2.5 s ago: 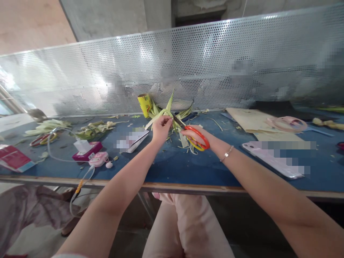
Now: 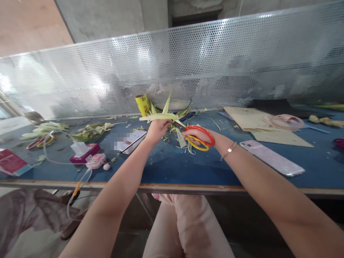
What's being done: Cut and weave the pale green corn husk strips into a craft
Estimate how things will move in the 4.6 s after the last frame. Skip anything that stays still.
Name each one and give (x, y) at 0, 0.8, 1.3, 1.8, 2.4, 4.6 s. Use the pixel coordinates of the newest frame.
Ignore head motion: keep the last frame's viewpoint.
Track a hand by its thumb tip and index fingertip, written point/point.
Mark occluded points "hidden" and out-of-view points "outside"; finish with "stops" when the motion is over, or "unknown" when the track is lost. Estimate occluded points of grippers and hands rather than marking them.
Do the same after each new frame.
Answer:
left hand: (169, 123)/(173, 124) (169, 121)/(169, 122) (171, 117)/(168, 122) (171, 117)/(167, 121) (172, 118)/(167, 122) (169, 122)/(168, 126)
right hand: (181, 133)/(186, 138) (182, 134)/(189, 136) (179, 134)/(186, 135) (178, 133)/(182, 131) (176, 133)/(183, 133) (178, 130)/(185, 136)

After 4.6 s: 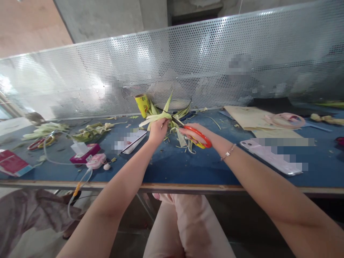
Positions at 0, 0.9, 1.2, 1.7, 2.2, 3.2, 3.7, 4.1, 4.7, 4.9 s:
scissors with red and yellow handles: (190, 132) (196, 127) (195, 124) (192, 127) (192, 126) (189, 127) (187, 129) stops
left hand: (169, 122)/(168, 126) (165, 116)/(163, 116) (158, 115)/(159, 119) (155, 115)/(157, 120) (157, 115)/(157, 120) (162, 117)/(160, 123) (165, 119)/(164, 122) (164, 119)/(164, 122) (166, 121)/(165, 123) (167, 121)/(166, 124)
right hand: (178, 129)/(185, 135) (184, 121)/(189, 127) (187, 124)/(194, 117) (189, 131)/(191, 122) (191, 130)/(193, 122) (188, 130)/(189, 122) (188, 128)/(185, 123) (189, 129)/(188, 125) stops

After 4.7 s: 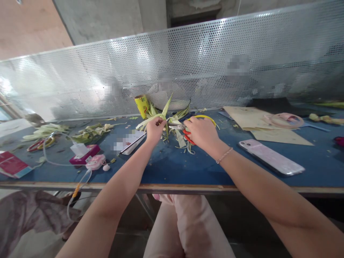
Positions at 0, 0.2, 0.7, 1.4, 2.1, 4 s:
scissors with red and yellow handles: (187, 131) (186, 131) (186, 132) (186, 132) (185, 132) (212, 140)
bunch of pale green corn husk strips: (163, 119) (163, 119) (163, 119) (164, 119) (165, 119) (173, 124)
right hand: (190, 130)/(188, 128) (189, 130)/(187, 126) (187, 130)/(186, 128) (187, 134)/(186, 128) (187, 134)/(186, 128) (207, 132)/(211, 131)

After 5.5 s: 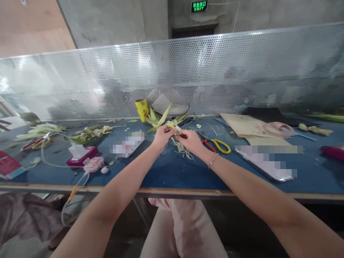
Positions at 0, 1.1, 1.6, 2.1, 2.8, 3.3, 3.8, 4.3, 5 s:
bunch of pale green corn husk strips: (174, 129) (171, 129) (173, 129) (175, 127) (176, 126) (183, 123) (176, 125) (179, 127) (178, 128)
right hand: (175, 136)/(179, 141) (176, 133)/(178, 136) (178, 129)/(179, 134) (181, 128)/(182, 129) (180, 129)/(179, 124) (183, 127)/(183, 115) (184, 124)/(182, 119) (185, 123)/(183, 126) (187, 122)/(186, 128)

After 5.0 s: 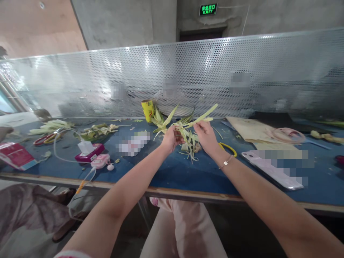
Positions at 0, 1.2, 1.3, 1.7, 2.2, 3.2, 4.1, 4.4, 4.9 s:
bunch of pale green corn husk strips: (183, 129) (180, 129) (180, 130) (179, 133) (181, 130) (180, 132) (183, 134) (183, 136) (186, 137)
left hand: (177, 127)/(180, 128) (173, 124)/(175, 128) (173, 125)/(176, 128) (175, 121)/(178, 126) (172, 122)/(177, 127) (168, 121)/(172, 125) (181, 124)/(183, 128) (184, 125)/(183, 130) (182, 124)/(185, 130)
right hand: (193, 123)/(192, 129) (186, 129)/(185, 133) (185, 131)/(182, 132) (182, 135)/(177, 129) (191, 129)/(185, 126) (188, 132)/(186, 135) (185, 140)/(182, 129) (185, 137)/(180, 133) (187, 133)/(187, 136)

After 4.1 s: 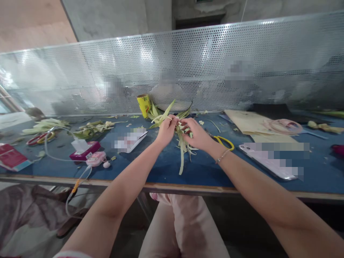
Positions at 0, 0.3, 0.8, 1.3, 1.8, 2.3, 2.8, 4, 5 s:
bunch of pale green corn husk strips: (179, 129) (179, 131) (182, 132) (187, 130) (187, 128) (187, 128) (183, 130) (184, 130) (188, 130)
left hand: (177, 119)/(179, 123) (180, 119)/(180, 125) (178, 119)/(182, 125) (179, 117)/(182, 124) (188, 124)/(183, 124) (191, 129)/(186, 128) (189, 130)/(185, 128) (182, 125)/(180, 122) (189, 129)/(187, 126)
right hand: (182, 135)/(179, 124) (182, 132)/(176, 128) (183, 128)/(183, 130) (187, 117)/(187, 126) (184, 118)/(191, 129) (183, 121)/(186, 128) (182, 129)/(182, 128) (185, 125)/(186, 124) (191, 116)/(194, 123)

